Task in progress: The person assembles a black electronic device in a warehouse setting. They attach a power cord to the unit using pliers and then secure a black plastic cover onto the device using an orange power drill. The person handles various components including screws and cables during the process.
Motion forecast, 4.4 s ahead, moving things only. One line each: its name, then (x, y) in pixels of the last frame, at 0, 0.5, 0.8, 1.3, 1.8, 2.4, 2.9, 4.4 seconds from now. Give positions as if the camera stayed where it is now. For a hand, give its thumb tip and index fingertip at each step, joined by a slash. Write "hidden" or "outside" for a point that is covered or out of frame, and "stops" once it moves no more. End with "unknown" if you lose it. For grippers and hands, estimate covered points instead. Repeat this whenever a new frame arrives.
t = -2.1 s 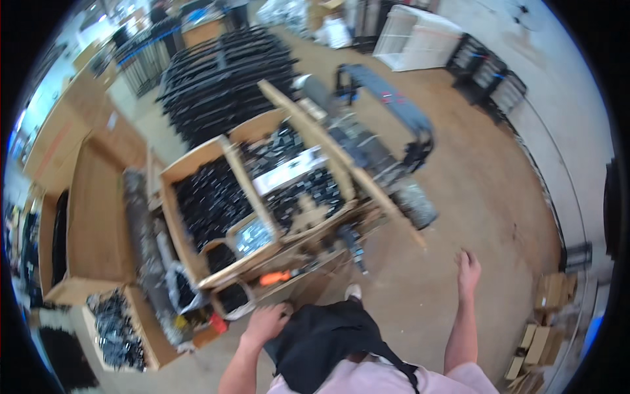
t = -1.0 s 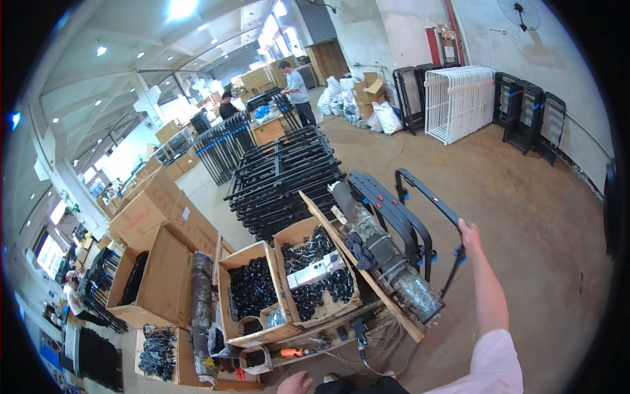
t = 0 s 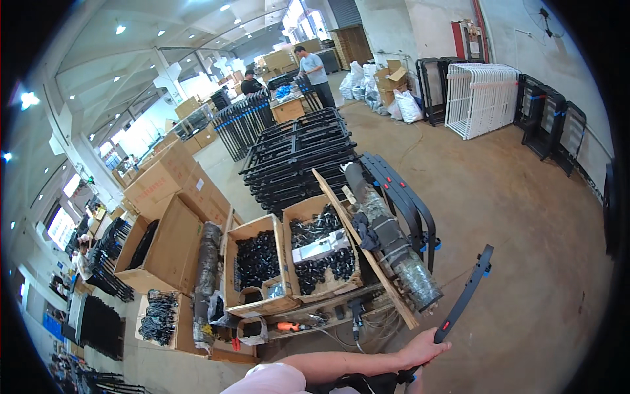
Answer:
black metal frame with blue clips: (451, 317) (434, 275) (338, 223) (285, 280) (300, 296) (296, 294) (306, 295) (306, 295)
black pneumatic drill with air hose: (356, 315) (356, 315) (356, 315) (356, 315) (356, 315) (365, 310) (380, 319) (418, 286)
left hand: (451, 342)/(440, 344) (352, 336)/(356, 329) (227, 302)/(232, 302) (203, 325)/(206, 329) (202, 330)/(198, 328) (202, 323)/(195, 317) (279, 300)/(281, 297) (423, 267)/(428, 273)
right hand: (415, 362)/(403, 365) (428, 331)/(417, 330) (436, 317)/(427, 316) (381, 288)/(378, 297) (362, 317)/(364, 315) (355, 316)/(370, 306) (378, 328)/(387, 320) (416, 292)/(423, 302)

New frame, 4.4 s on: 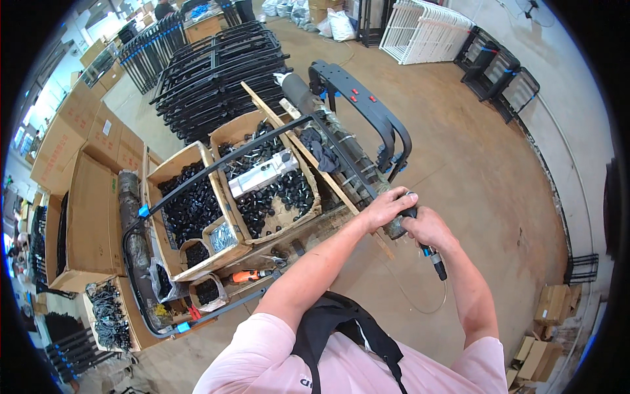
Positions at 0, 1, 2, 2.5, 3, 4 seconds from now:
black pneumatic drill with air hose: (413, 219) (390, 169) (322, 95) (321, 95) (299, 95) (209, 142)
left hand: (417, 197)/(416, 202) (395, 141)/(396, 151) (312, 77)/(318, 83) (311, 77)/(318, 82) (286, 79)/(294, 83) (194, 129)/(203, 130)
right hand: (408, 224)/(416, 235) (378, 171)/(387, 177) (315, 99)/(323, 104) (316, 104)/(320, 106) (288, 106)/(298, 106) (201, 154)/(213, 154)

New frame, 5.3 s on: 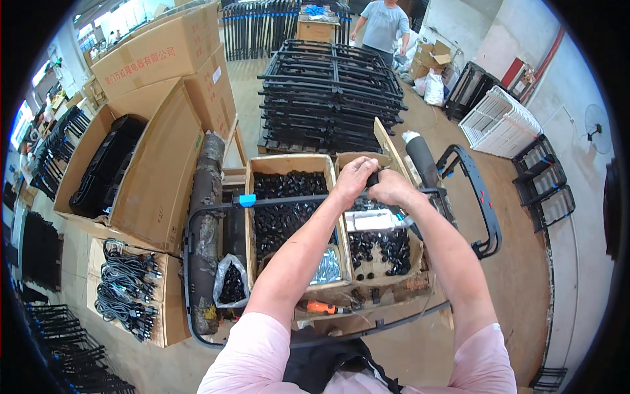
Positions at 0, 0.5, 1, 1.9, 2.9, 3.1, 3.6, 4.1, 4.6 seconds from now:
black pneumatic drill with air hose: (375, 183) (407, 323) (394, 338) (393, 341) (277, 285) (259, 266) (253, 249) (254, 246) (252, 242)
left hand: (375, 163)/(380, 170) (410, 307)/(411, 307) (398, 324)/(399, 323) (399, 331)/(399, 329) (276, 271)/(285, 277) (256, 253)/(263, 260) (249, 236)/(252, 247) (252, 234)/(246, 243) (252, 231)/(243, 239)
right hand: (374, 196)/(381, 194) (405, 335)/(420, 331) (396, 350)/(404, 345) (392, 352)/(396, 343) (288, 309)/(283, 279) (270, 285)/(262, 257) (261, 267)/(260, 238) (257, 266)/(260, 234) (257, 263)/(258, 242)

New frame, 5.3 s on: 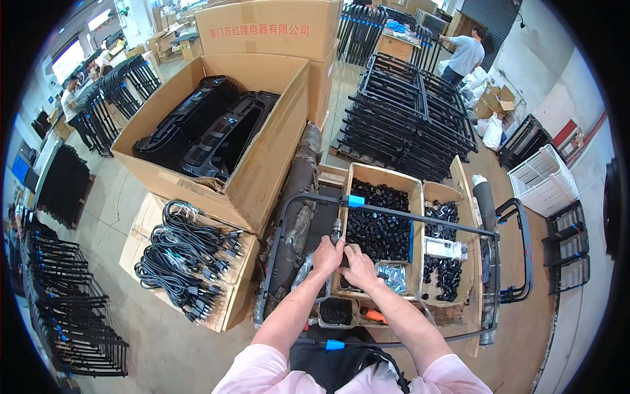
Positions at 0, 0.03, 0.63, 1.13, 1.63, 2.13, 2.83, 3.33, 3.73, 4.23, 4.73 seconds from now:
black pneumatic drill with air hose: (339, 246) (338, 246) (351, 250) (351, 248) (352, 245) (351, 243) (352, 248) (351, 275) (329, 368) (316, 370) (313, 365)
left hand: (342, 239)/(328, 243) (342, 239)/(328, 244) (354, 244)/(338, 245) (355, 241)/(338, 241) (356, 238)/(339, 236) (357, 237)/(339, 234) (356, 242)/(338, 238) (356, 268)/(341, 270) (335, 365)/(327, 364) (318, 361)/(312, 363) (316, 356)/(308, 359)
right hand: (341, 269)/(346, 252) (341, 270)/(346, 253) (355, 273)/(362, 249) (356, 270)/(363, 246) (355, 267)/(363, 239) (354, 266)/(359, 247) (353, 270)/(358, 252) (357, 303)/(361, 281) (338, 389)/(340, 371) (321, 390)/(328, 369) (318, 387)/(326, 365)

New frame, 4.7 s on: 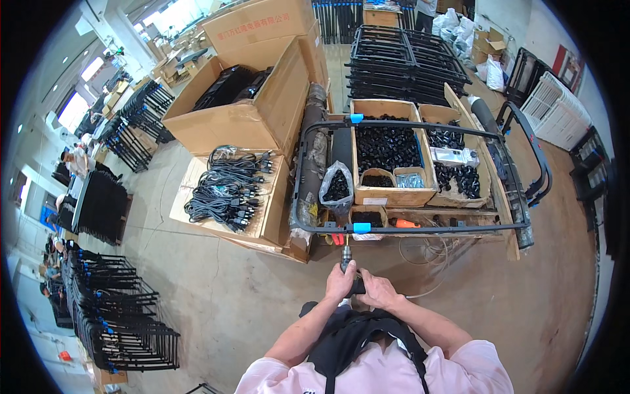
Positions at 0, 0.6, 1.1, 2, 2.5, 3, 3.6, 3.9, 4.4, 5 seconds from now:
black pneumatic drill with air hose: (350, 273) (349, 268) (348, 272) (360, 275) (359, 270) (360, 267) (359, 275) (368, 289) (467, 251) (473, 229)
left hand: (352, 262)/(347, 271) (351, 258)/(344, 264) (350, 263)/(344, 270) (361, 264)/(357, 273) (361, 260)/(354, 268) (364, 258)/(355, 263) (364, 267)/(359, 275) (374, 281)/(369, 290) (430, 235)/(428, 236) (441, 183)/(434, 168)
right hand: (359, 297)/(363, 271) (358, 293)/(360, 274) (358, 297)/(359, 282) (369, 300)/(373, 276) (368, 295)/(375, 266) (369, 292)/(372, 277) (372, 299)/(371, 284) (378, 312)/(380, 291) (459, 268)/(470, 258) (470, 248)/(474, 239)

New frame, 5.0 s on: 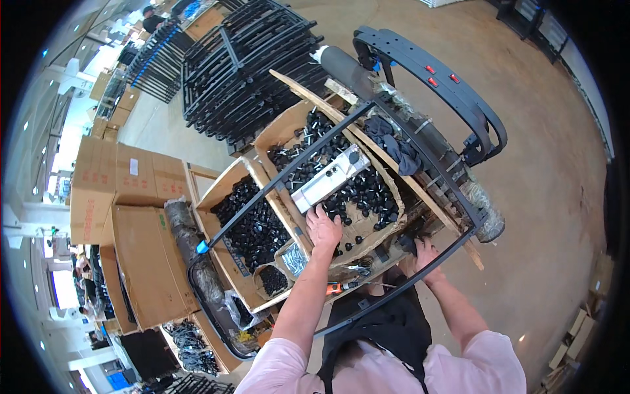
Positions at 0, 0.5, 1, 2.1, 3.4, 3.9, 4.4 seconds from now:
black knob screw: hidden hidden hidden (346, 208) (372, 102) stops
black knob screw: hidden hidden hidden (370, 215) (473, 236) stops
left hand: (338, 218)/(320, 207) (346, 220)/(331, 204) (358, 218)/(346, 198) (344, 205)/(349, 200) (370, 105)/(373, 97) (363, 99)/(372, 95) (373, 102)/(372, 95)
right hand: (417, 264)/(420, 245) (374, 207)/(370, 189) (369, 208)/(360, 189) (374, 221)/(376, 214) (471, 244)/(473, 229) (479, 247)/(479, 233) (475, 239)/(483, 230)

